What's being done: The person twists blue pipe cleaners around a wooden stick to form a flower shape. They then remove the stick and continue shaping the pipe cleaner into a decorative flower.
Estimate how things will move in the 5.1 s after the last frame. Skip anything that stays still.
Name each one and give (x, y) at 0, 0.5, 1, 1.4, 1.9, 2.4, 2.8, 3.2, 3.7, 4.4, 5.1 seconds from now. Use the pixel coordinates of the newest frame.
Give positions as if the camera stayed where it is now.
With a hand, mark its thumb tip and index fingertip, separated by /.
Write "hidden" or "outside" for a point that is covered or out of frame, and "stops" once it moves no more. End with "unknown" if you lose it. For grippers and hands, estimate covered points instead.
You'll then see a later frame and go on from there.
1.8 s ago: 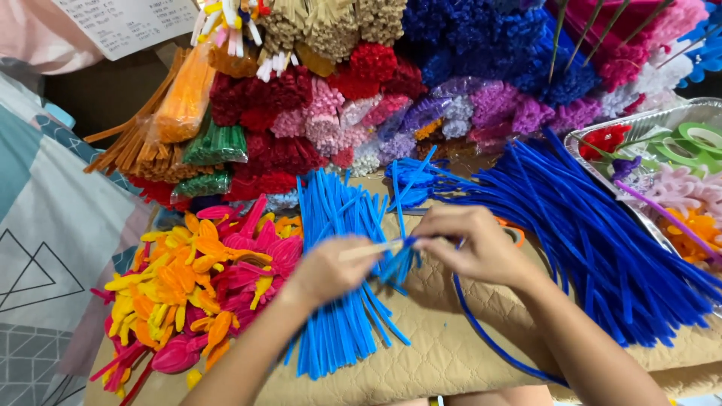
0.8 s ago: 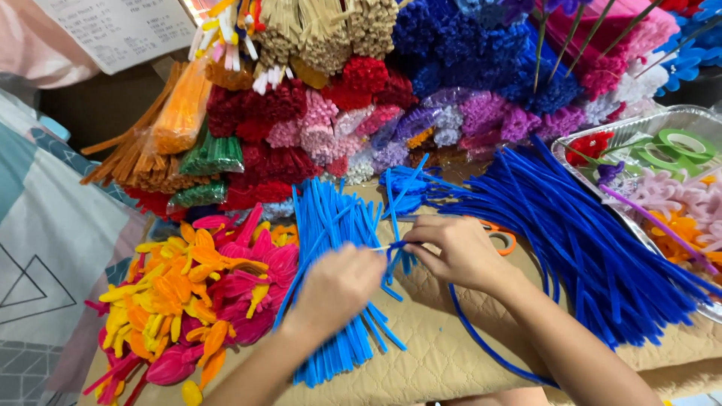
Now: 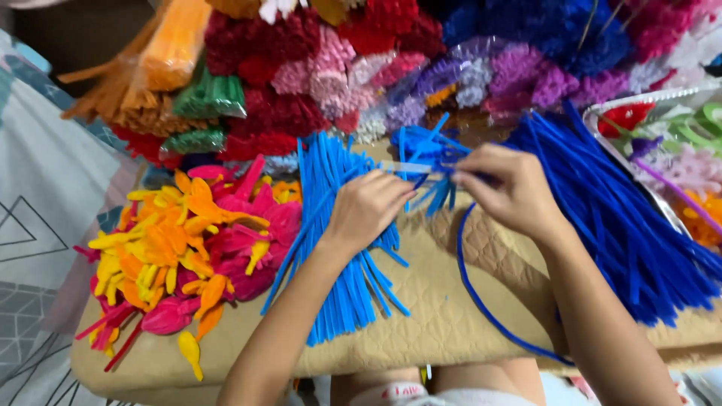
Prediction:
thin wooden stick: (423, 169) (424, 169) (419, 181) (421, 199) (420, 203) (420, 197) (397, 197) (399, 187) (416, 170) (451, 172) (452, 173)
dark and light blue pipe cleaner petal: (438, 187) (437, 190) (439, 195) (441, 212) (440, 222) (427, 202) (414, 197) (403, 202) (372, 182) (425, 209) (427, 208)
left hand: (411, 193)/(415, 190) (410, 189)/(412, 187) (411, 204)/(414, 192) (408, 201)/(414, 192) (411, 202)/(411, 199) (402, 188)/(406, 185) (388, 188)/(396, 174) (418, 195)/(415, 182) (379, 168)/(378, 173) (430, 218)/(413, 174) (428, 214)/(425, 211)
right hand: (455, 179)/(452, 174) (456, 181)/(449, 175) (452, 188)/(447, 182) (452, 200)/(447, 197) (453, 208)/(448, 211) (446, 194)/(444, 201) (438, 190)/(433, 188) (429, 209)/(425, 185) (457, 178)/(450, 171) (431, 206)/(430, 195) (442, 203)/(440, 203)

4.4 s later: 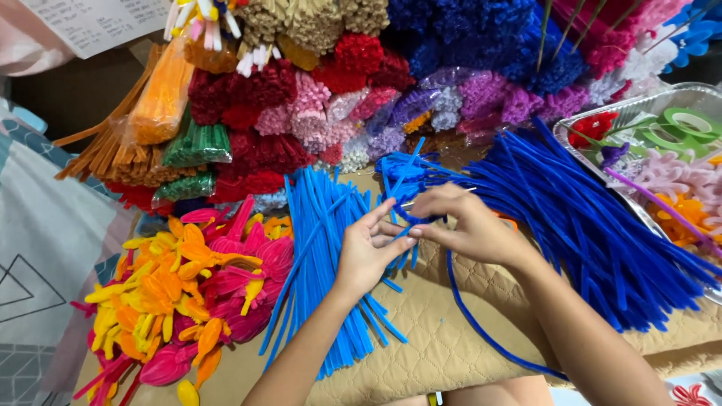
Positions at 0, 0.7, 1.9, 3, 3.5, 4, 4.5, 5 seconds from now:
dark and light blue pipe cleaner petal: (408, 233) (409, 233) (413, 248) (430, 243) (419, 227) (389, 208) (406, 216) (432, 237)
left hand: (415, 242)/(395, 201) (411, 239)/(409, 235) (422, 254)/(427, 266) (398, 331)/(410, 273) (416, 229)/(414, 216) (367, 186)/(368, 193) (407, 209)/(400, 199) (422, 243)/(417, 253)
right hand: (412, 232)/(410, 221) (421, 228)/(420, 228) (417, 237)/(413, 238) (436, 221)/(436, 227) (437, 210)/(437, 219) (441, 221)/(449, 221) (444, 215)/(438, 194) (443, 229)/(443, 231)

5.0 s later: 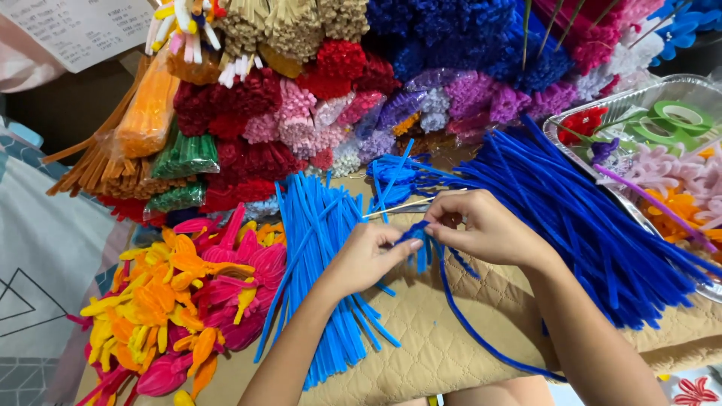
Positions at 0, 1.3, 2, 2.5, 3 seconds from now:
dark and light blue pipe cleaner petal: (422, 240) (423, 284) (425, 294) (394, 236) (362, 235)
left hand: (412, 246)/(408, 256) (449, 300)/(435, 322) (449, 315)/(433, 332) (425, 232)/(439, 255) (382, 217)/(391, 176)
right hand: (432, 232)/(432, 234) (432, 261)/(411, 253) (439, 282)/(419, 279) (425, 209)/(416, 185) (396, 227)/(389, 222)

